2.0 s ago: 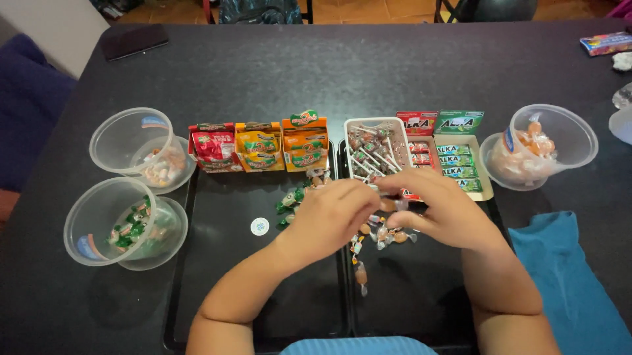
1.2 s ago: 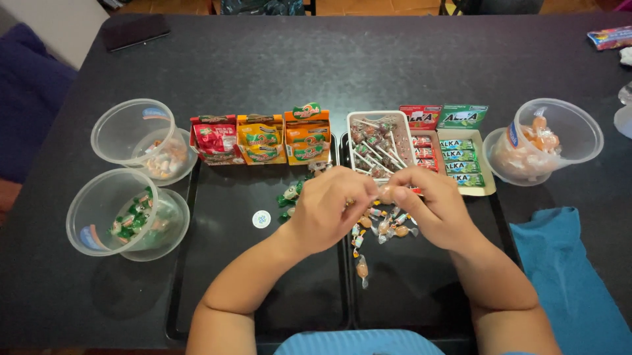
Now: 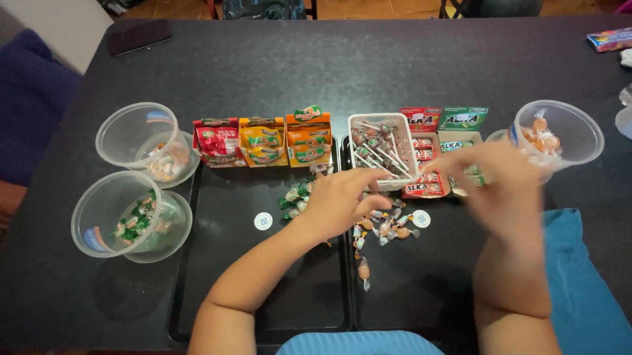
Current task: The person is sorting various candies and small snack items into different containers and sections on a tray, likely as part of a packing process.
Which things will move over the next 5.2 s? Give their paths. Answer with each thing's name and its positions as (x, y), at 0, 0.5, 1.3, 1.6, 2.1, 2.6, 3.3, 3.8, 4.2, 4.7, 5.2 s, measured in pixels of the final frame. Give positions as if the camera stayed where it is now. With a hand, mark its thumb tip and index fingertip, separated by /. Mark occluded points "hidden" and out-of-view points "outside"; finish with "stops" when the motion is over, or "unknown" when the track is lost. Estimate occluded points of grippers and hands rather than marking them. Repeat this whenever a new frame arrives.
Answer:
orange candy in clear wrapper: (434, 165) (560, 128) (567, 151) stops
orange candy in clear wrapper: (403, 233) (399, 230) (379, 201) (377, 188) (386, 183) (393, 210) (387, 199) (479, 121) hidden hidden hidden
orange candy in clear wrapper: hidden hidden (390, 240) (390, 240) (390, 240) (390, 240) (390, 240) (390, 240) (390, 240) (390, 240) (388, 220)
left hand: (389, 204)/(387, 180) (359, 270)/(391, 242) (391, 219)/(388, 184) (386, 199)/(383, 179) (371, 182)/(368, 176) (387, 224)/(398, 223) (377, 197)/(371, 194) (392, 216)/(387, 194) (382, 269)/(403, 253) (394, 243)/(408, 224) (406, 254)/(407, 258)
right hand: (447, 160)/(433, 166) (580, 107)/(588, 103) (380, 212)/(373, 172) (382, 187)/(378, 182) (382, 189)/(388, 189) (391, 198)/(380, 205) (392, 202)/(387, 171) (495, 128)/(483, 123) (572, 110)/(576, 116) (411, 189)/(403, 157) (409, 205)/(402, 168)

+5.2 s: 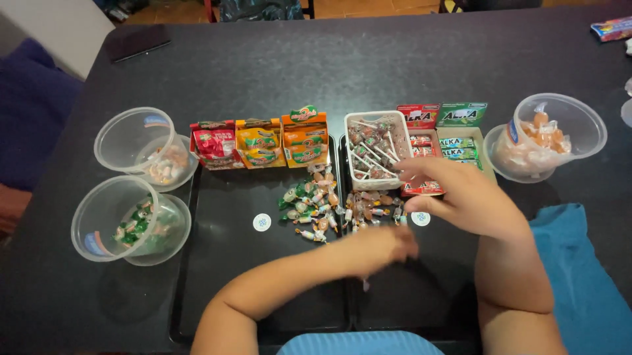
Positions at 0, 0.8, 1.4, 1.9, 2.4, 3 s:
orange candy in clear wrapper: (383, 220) (379, 190) (380, 187) hidden hidden (372, 202)
left hand: (407, 254)/(407, 258) (369, 187)/(373, 183) (376, 191)/(373, 190) (384, 224)/(382, 229) (376, 207)/(380, 204) (366, 184)/(355, 215)
right hand: (405, 205)/(397, 167) (382, 196)/(382, 179) (366, 201)/(376, 181) (387, 210)/(379, 217) (383, 197)/(369, 185) (388, 196)/(370, 193)

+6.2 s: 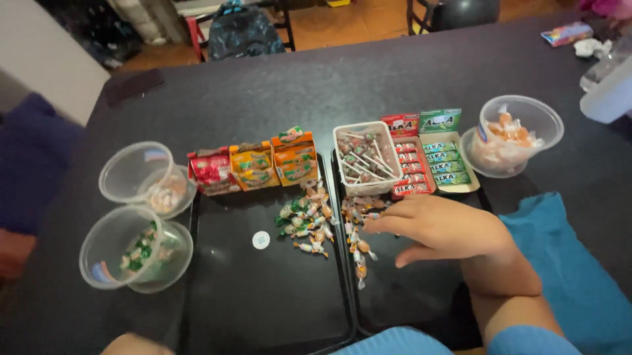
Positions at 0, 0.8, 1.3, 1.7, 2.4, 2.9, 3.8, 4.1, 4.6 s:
caramel candy in clear wrapper: hidden hidden hidden hidden (353, 221) (397, 165) (376, 201) stops
left hand: outside (303, 253)/(305, 225) (306, 256)/(311, 231) (313, 260)/(315, 236) (311, 243)/(314, 238) (309, 246)/(319, 234) unknown
right hand: (392, 268)/(365, 229) (355, 249)/(346, 218) (345, 256)/(341, 229) (355, 242)/(343, 217) (362, 229)/(346, 212) (391, 185)/(396, 148) (378, 214)/(374, 194) (379, 212)/(378, 197) (375, 215)/(370, 197)

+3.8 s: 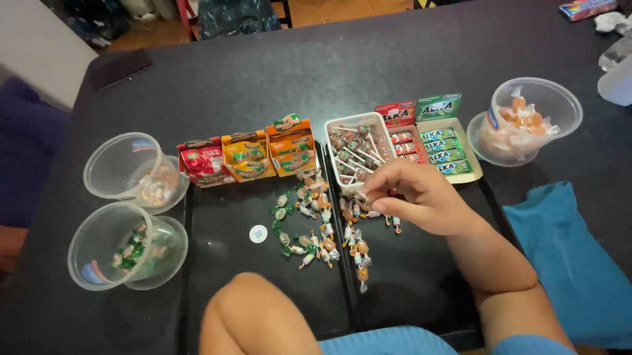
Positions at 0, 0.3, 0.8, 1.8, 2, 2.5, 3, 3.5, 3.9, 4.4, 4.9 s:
caramel candy in clear wrapper: (369, 193) (369, 194) (366, 196) (351, 201) (357, 196) (371, 183) hidden hidden hidden hidden hidden
orange candy in clear wrapper: (361, 247) (361, 247) (361, 247) (361, 247) (361, 247) (361, 247) (363, 244) (364, 243) (353, 188) (352, 189) (349, 193)
right hand: (373, 206)/(367, 186) (373, 204)/(372, 188) (370, 207)/(364, 189) (364, 205)/(352, 208) (370, 203)/(353, 204) (387, 170)/(378, 167) (523, 85)/(525, 73) (431, 120)/(432, 107) (362, 200)/(345, 179) (351, 194)/(347, 195) (363, 203)/(353, 209)

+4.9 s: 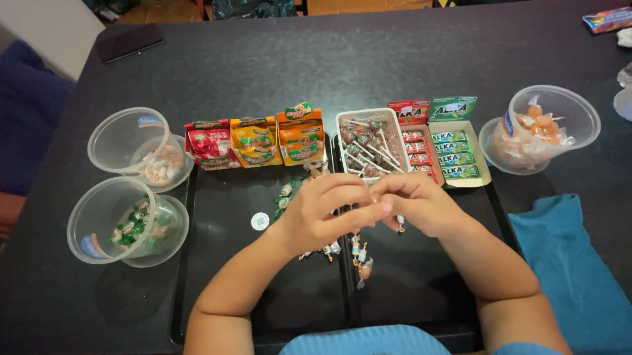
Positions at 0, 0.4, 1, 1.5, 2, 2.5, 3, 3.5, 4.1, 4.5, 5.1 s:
orange candy in clear wrapper: (366, 188) (363, 191) (488, 86) hidden hidden hidden hidden hidden hidden hidden hidden
caramel candy in clear wrapper: (355, 226) (355, 226) hidden hidden (368, 237) (369, 180) (373, 187) (369, 192) (376, 194) (381, 196) (515, 105)
left hand: (372, 216)/(384, 204) (369, 198)/(362, 189) (379, 236)/(392, 204) (367, 248)/(375, 242) (361, 231)/(381, 231) (355, 181)/(352, 165) (372, 191)/(366, 187) (366, 190)/(364, 192) (366, 186)/(359, 187) (378, 206)/(365, 214) (364, 274)/(382, 247)
right hand: (379, 199)/(368, 205) (377, 196)/(364, 177) (500, 103)/(489, 96) (539, 93)/(549, 79) (425, 159)/(423, 132) (377, 192)/(381, 170) (365, 198)/(368, 179) (372, 198)/(368, 187) (379, 200)/(371, 204) (383, 199)/(384, 204) (532, 100)/(533, 96)

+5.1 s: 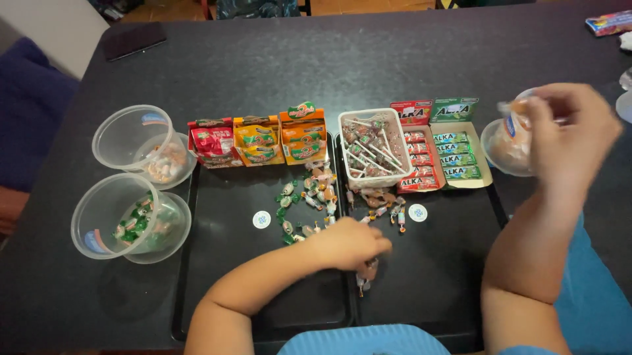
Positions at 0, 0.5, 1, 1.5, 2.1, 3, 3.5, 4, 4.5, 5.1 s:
white candy with orange wrapper ends: hidden hidden (393, 226) (372, 182) (368, 184) (368, 197) (402, 166) hidden hidden hidden
orange candy in clear wrapper: (369, 273) (369, 273) (369, 273) (369, 273) (369, 273) (369, 273) (369, 273) (379, 251) (385, 240) (371, 189)
left hand: (365, 274)/(382, 248) (371, 283)/(367, 269) (378, 226)/(382, 225) (362, 183)/(361, 173) (359, 181)/(351, 184) (365, 194)/(368, 192) (380, 198)/(374, 176) (386, 308)/(414, 305) (375, 242)/(383, 238) (367, 195)/(369, 193)
right hand: (535, 101)/(535, 97) (563, 94)/(579, 82) (431, 168)/(431, 138) (374, 189)/(372, 172) (372, 187)/(370, 177) (381, 198)/(372, 205) (432, 165)/(415, 160) (570, 104)/(572, 94) (465, 128)/(468, 112) (377, 195)/(372, 183)

